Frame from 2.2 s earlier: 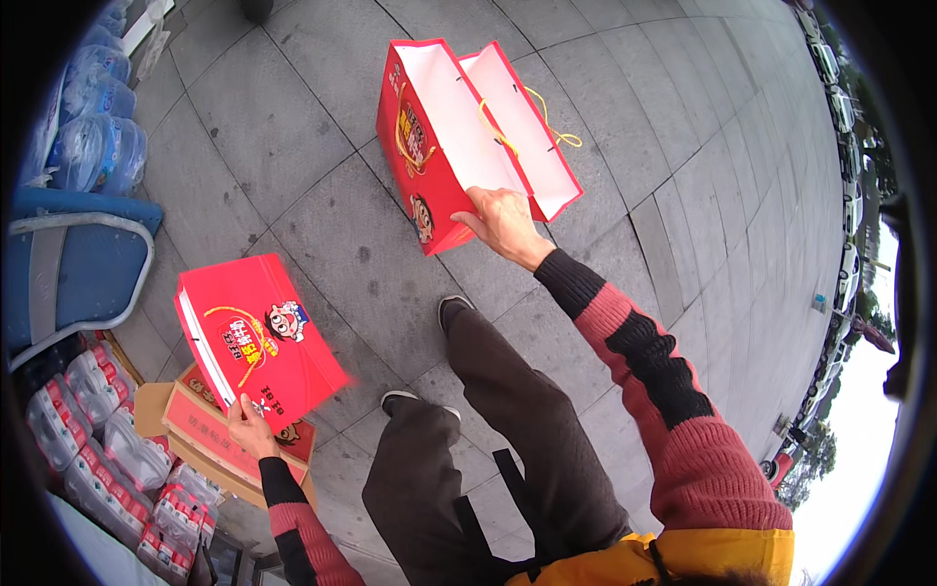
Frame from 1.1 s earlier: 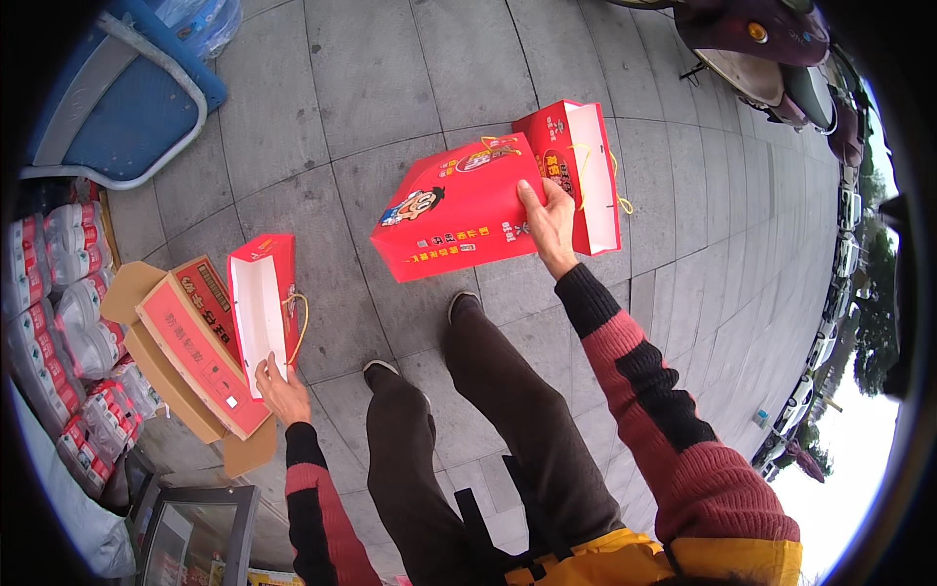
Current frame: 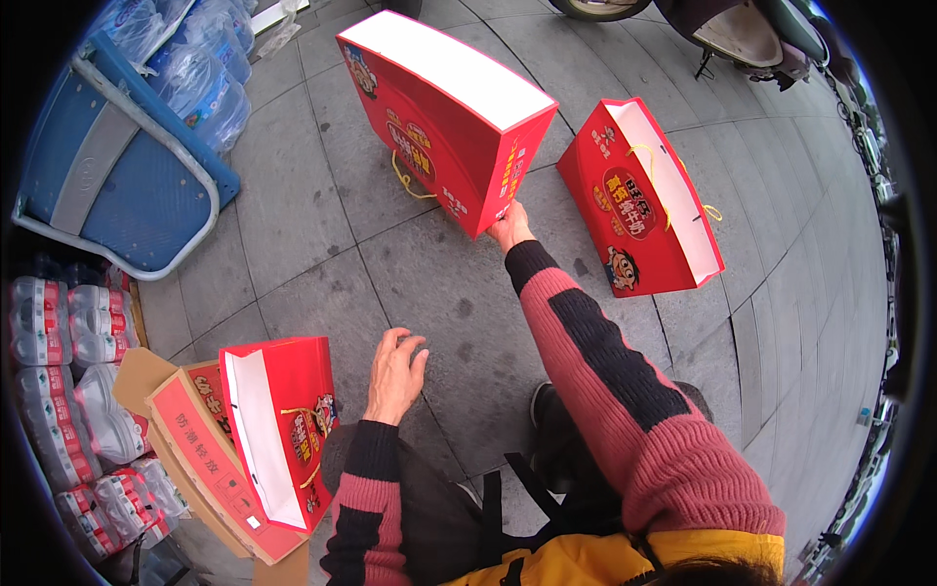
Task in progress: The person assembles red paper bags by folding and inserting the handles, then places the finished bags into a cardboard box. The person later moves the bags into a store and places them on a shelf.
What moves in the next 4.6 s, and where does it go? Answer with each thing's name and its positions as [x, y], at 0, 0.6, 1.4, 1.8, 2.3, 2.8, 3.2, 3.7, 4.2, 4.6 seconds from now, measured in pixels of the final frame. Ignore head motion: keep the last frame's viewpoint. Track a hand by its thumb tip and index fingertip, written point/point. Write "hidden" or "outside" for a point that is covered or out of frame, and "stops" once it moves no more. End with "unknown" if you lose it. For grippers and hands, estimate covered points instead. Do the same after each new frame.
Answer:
red paper gift bag with yellow handles: [447, 120] [401, 117] [370, 155] [277, 176] [331, 226] [280, 154] [351, 161] [310, 160] [227, 232] [226, 209]
left hand: [424, 353]/[421, 340] [396, 381]/[392, 371] [384, 389]/[380, 379] [390, 386]/[385, 375] [401, 385]/[396, 375] [399, 386]/[392, 377] [390, 397]/[382, 386] [393, 392]/[385, 381] [394, 388]/[387, 376] [401, 383]/[394, 373]
right hand: [503, 188]/[489, 179] [476, 169]/[460, 157] [449, 205]/[441, 197] [345, 83]/[341, 111] [218, 143]/[251, 133] [373, 79]/[352, 84] [412, 208]/[392, 200] [404, 118]/[395, 133] [156, 234]/[187, 209] [149, 227]/[168, 198]

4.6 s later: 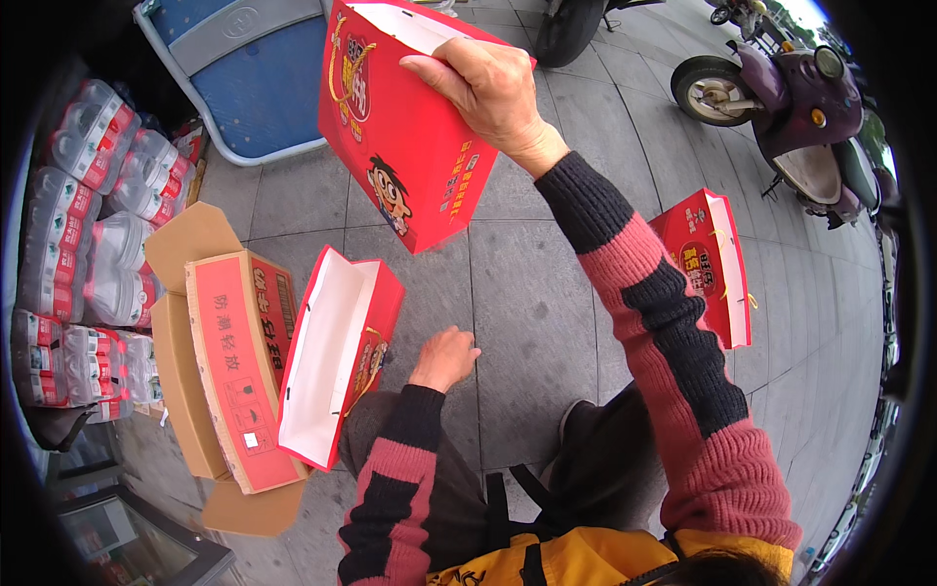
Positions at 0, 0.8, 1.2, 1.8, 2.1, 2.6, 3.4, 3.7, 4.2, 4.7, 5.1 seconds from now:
red paper gift bag with yellow handles: [410, 125] [394, 211] stops
red paper gift bag with yellow handles: [707, 264] [707, 264] [707, 264] [697, 257] [694, 225] [659, 180] [630, 141] [671, 159] [656, 179] [685, 215] [695, 216]
left hand: [476, 352]/[468, 343] [499, 351]/[492, 340] [526, 362]/[521, 351] [532, 363]/[527, 355] [530, 361]/[524, 352] [522, 359]/[517, 350] [496, 355]/[490, 347] stops
right hand: [410, 80]/[439, 73] [569, 244]/[575, 218] [710, 371]/[721, 347] [737, 259]/[742, 259] [768, 235]/[760, 242] [747, 192]/[740, 195] [688, 219]/[676, 200] [711, 242]/[701, 222] [672, 240]/[666, 231] [671, 268]/[668, 258] [676, 273]/[676, 263]

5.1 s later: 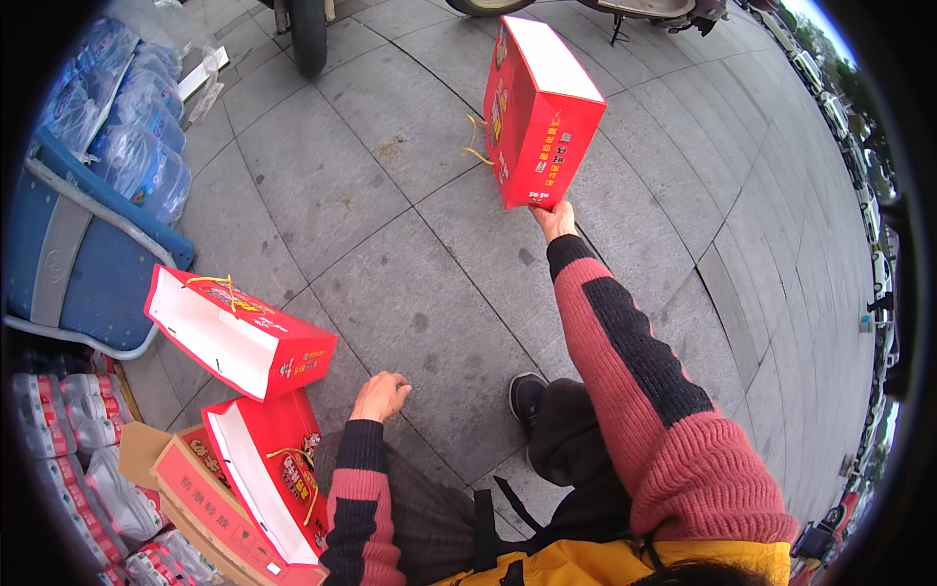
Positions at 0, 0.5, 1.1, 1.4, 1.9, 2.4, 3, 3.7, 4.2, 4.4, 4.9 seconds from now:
red paper gift bag with yellow handles: [539, 113] [548, 128] [571, 120] [521, 180] [515, 187] [548, 155] [612, 122] [634, 164] [572, 149] [547, 134] [534, 153]
left hand: [408, 388]/[403, 383] [409, 386]/[403, 381] [416, 379]/[412, 373] [413, 382]/[408, 376] [417, 381]/[412, 375] [417, 380]/[411, 373] [409, 384]/[402, 379] [408, 386]/[401, 378] [418, 380]/[412, 373] [419, 379]/[412, 371] [290, 342]/[274, 344]
right hand: [549, 184]/[544, 174] [561, 196]/[553, 185] [599, 165]/[613, 166] [562, 261]/[566, 260] [569, 260]/[570, 258] [656, 155]/[644, 154] [637, 191]/[631, 182] [629, 231]/[629, 223] [629, 156]/[635, 165] [572, 170]/[588, 177] [550, 202]/[561, 209]

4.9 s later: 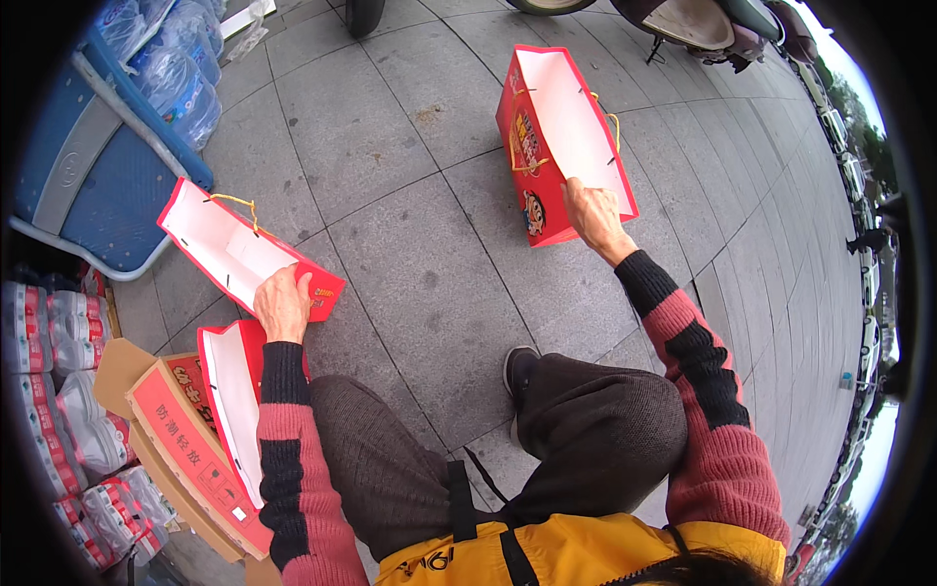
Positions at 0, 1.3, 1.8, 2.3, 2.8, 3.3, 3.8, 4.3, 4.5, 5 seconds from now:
red paper gift bag with yellow handles: [246, 255] [577, 177] [663, 113] [664, 189] [694, 158] [679, 122] [691, 167] [642, 76] [605, 120] [532, 177]
red paper gift bag with yellow handles: [564, 142] [663, 145] [579, 184] [588, 177] [610, 140] [600, 133] [626, 163] [661, 169] [668, 132] [650, 149]
red paper gift bag with yellow handles: [234, 396] [234, 396] [234, 396] [234, 396] [284, 407] [236, 297] [262, 268] [230, 262] [278, 272] [350, 292]
left hand: [306, 271]/[288, 271] [468, 360]/[476, 344] [458, 358]/[460, 340] [435, 351]/[435, 332] [337, 483]/[304, 465] [222, 408]/[226, 401] [286, 352]/[291, 339] [217, 320]/[216, 316] [312, 340]/[302, 346] [354, 397]/[366, 368]
right hand: [574, 184]/[584, 192] [639, 213]/[644, 223] [692, 176]/[683, 164] [614, 258]/[602, 253] [644, 213]/[632, 208] [653, 193]/[640, 186] [665, 205]/[653, 200] [695, 119]/[697, 112] [669, 128]/[671, 118] [567, 116]/[562, 106]

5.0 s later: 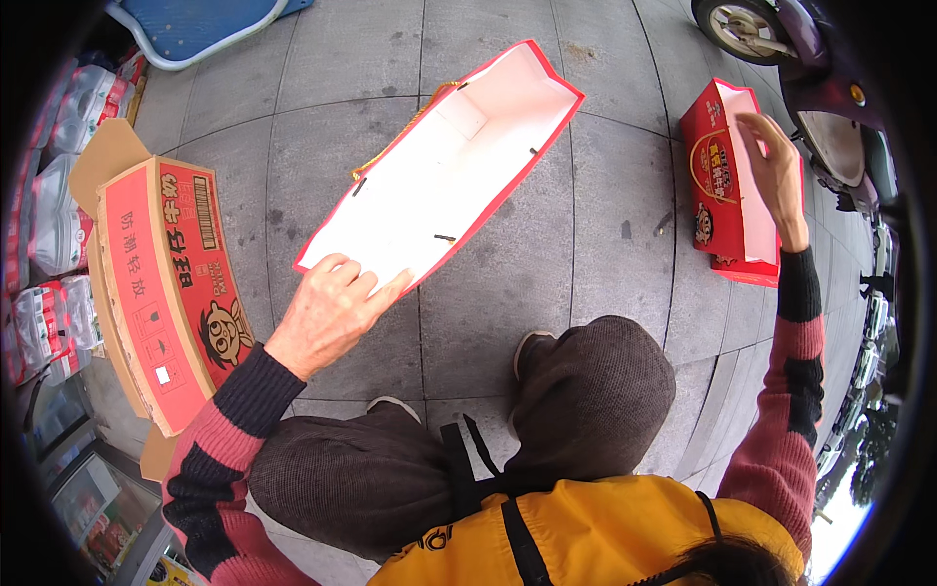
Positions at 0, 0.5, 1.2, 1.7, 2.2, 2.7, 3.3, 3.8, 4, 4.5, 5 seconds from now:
red paper gift bag with yellow handles: [439, 168] [421, 160] [445, 26] [432, 112] [416, 180] [432, 123] [434, 112] [400, 140] [386, 102] [384, 165] [390, 164]
left hand: [368, 298]/[403, 270] [349, 291]/[379, 274] [326, 242]/[314, 188] [397, 108]/[352, 66] [381, 157]/[378, 148] [265, 147]/[302, 114] [265, 163]/[284, 153] [185, 181]/[209, 168] [124, 204]/[142, 185] [233, 173]/[205, 162] [248, 146]/[237, 125]
right hand: [744, 143]/[743, 131] [604, 117]/[610, 71] [569, 60]/outside [532, 220]/[530, 186] [489, 215]/[471, 231] [517, 175]/[495, 178] [510, 172]/[493, 169] [526, 128]/[522, 142] [491, 175]/[517, 173] [487, 219]/[499, 211] [486, 222]/[497, 213]

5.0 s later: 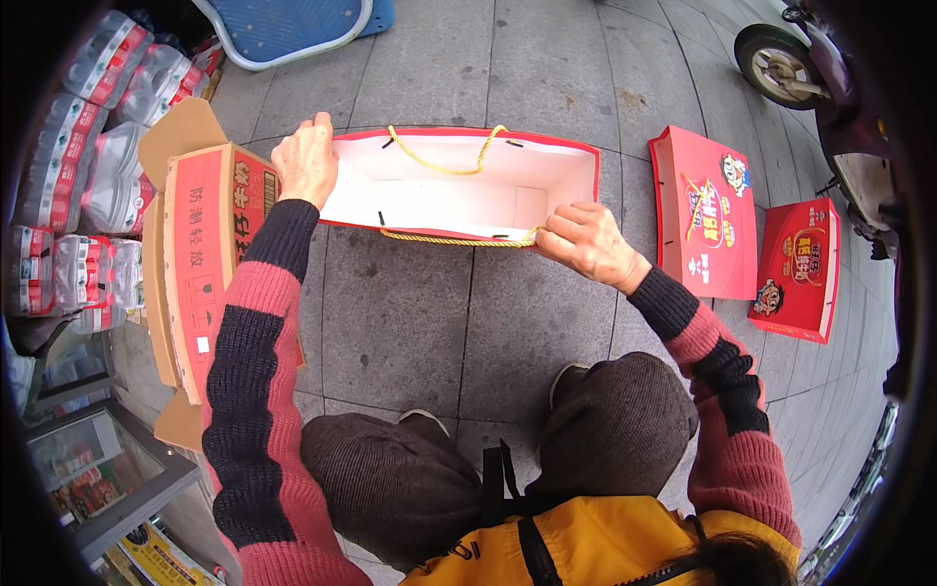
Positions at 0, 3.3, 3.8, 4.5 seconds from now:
red paper gift bag with yellow handles: [457, 185] [515, 214] [514, 218] [534, 208]
left hand: [325, 150]/[317, 129] [457, 267]/[469, 246] [478, 277]/[472, 279] [482, 295]/[476, 296]
right hand: [540, 246]/[551, 239] [565, 147]/[584, 147] [490, 210]/[490, 209] [490, 203]/[487, 199]

